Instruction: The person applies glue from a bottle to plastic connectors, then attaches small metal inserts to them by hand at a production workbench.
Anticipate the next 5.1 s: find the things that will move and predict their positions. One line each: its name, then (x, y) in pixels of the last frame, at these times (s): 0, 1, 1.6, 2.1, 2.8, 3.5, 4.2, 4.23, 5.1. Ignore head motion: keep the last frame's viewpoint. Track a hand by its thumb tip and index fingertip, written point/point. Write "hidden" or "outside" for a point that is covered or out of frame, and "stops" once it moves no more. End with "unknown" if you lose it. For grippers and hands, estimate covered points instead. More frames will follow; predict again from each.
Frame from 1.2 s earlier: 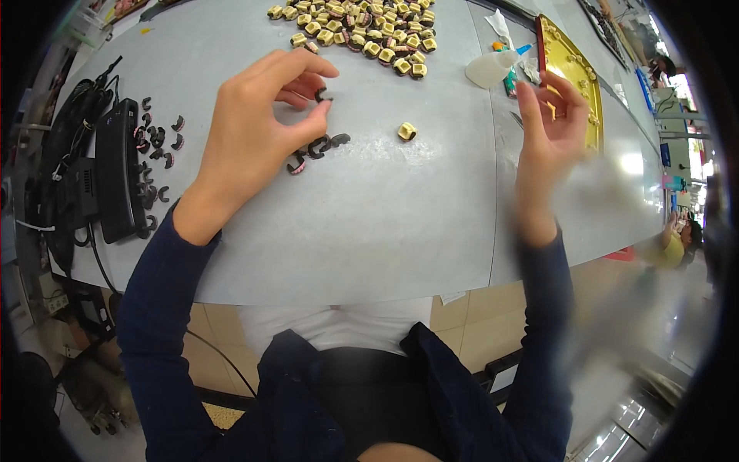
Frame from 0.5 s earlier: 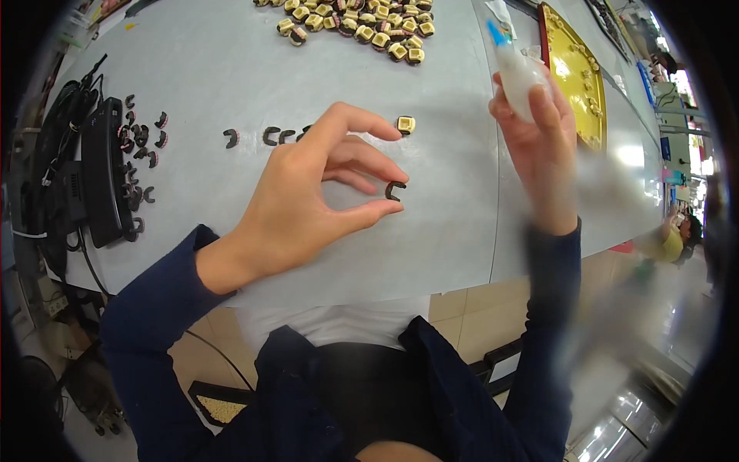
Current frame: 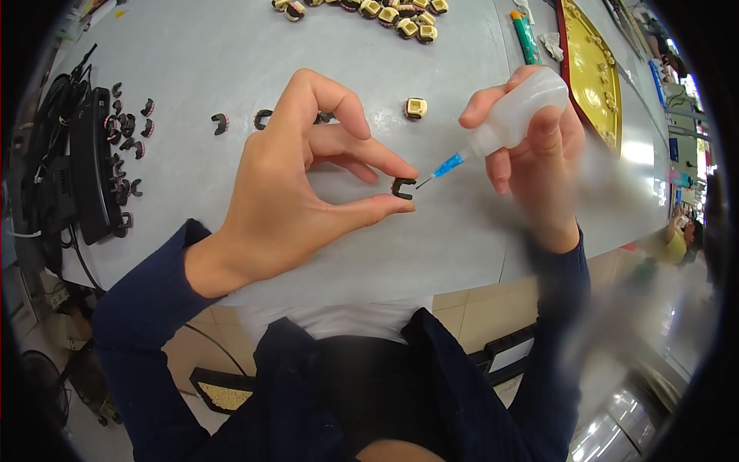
translucent glue bottle with blue needle tip: (520, 112) (511, 127) (515, 123) (516, 125) (525, 57) (519, 61) stops
black C-shaped plastic connector: (402, 188) (403, 195) (402, 195) (402, 196) (409, 185) (401, 176) (401, 176) (400, 177) (395, 155)
left hand: (394, 204)/(352, 130) (394, 214)/(359, 132) (395, 217)/(356, 138) (395, 215)/(357, 136) (396, 203)/(349, 138) (390, 185)/(345, 129) (393, 188)/(361, 131) (392, 187)/(361, 132) (391, 171)/(354, 115)
right hand: (562, 112)/(499, 77) (556, 141)/(496, 97) (561, 136)/(501, 94) (559, 136)/(502, 95) (513, 71)/(543, 48) (594, 123)/(600, 132) (593, 109)/(594, 113) (591, 109)/(593, 114) (552, 122)/(543, 90)

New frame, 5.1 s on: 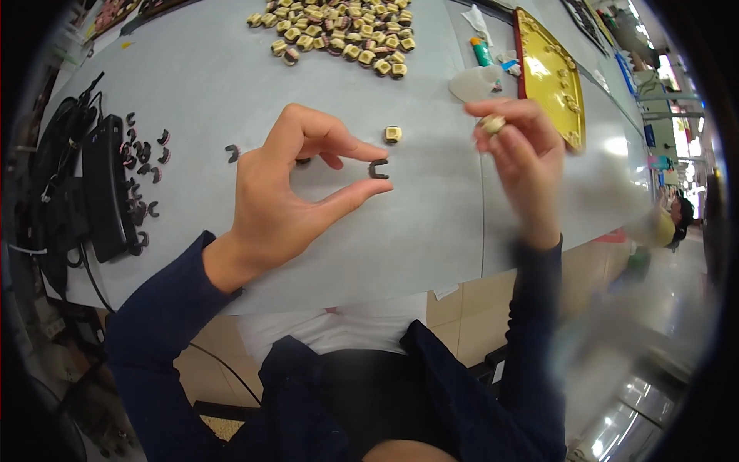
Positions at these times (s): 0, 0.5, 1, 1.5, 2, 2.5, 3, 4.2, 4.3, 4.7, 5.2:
translucent glue bottle with blue needle tip: (476, 83) (476, 83) (476, 83) (476, 83) (476, 83) (481, 85) (482, 96) (492, 137) (492, 138) (508, 107) hidden
black C-shaped plastic connector: (378, 169) (391, 177) (420, 157) (448, 123) (426, 115) stops
small pale gold insert: (493, 124) (408, 174) (426, 162) (447, 119) (429, 112) stops
black C-shaped plastic connector: hidden hidden hidden (324, 143) (335, 105) (372, 144) (404, 192) (397, 195) (396, 201) hidden hidden
left hand: (376, 186)/(345, 143) (386, 195)/(359, 158) (377, 189)/(367, 145) (323, 157)/(316, 134) (326, 118)/(323, 114) (365, 158)/(363, 144) (400, 184)/(396, 170) (408, 210)/(393, 186) (403, 215)/(391, 189) (387, 183)/(369, 174) (319, 145)/(331, 175)
right hand: (505, 130)/(494, 105) (421, 178)/(408, 161) (429, 171)/(413, 139) (450, 127)/(442, 108) (506, 91)/(531, 75) (481, 86)/(493, 62) (506, 98)/(480, 65) (537, 127)/(476, 98) (539, 129)/(477, 100) (552, 104)/(500, 79) (515, 69)/(498, 34)

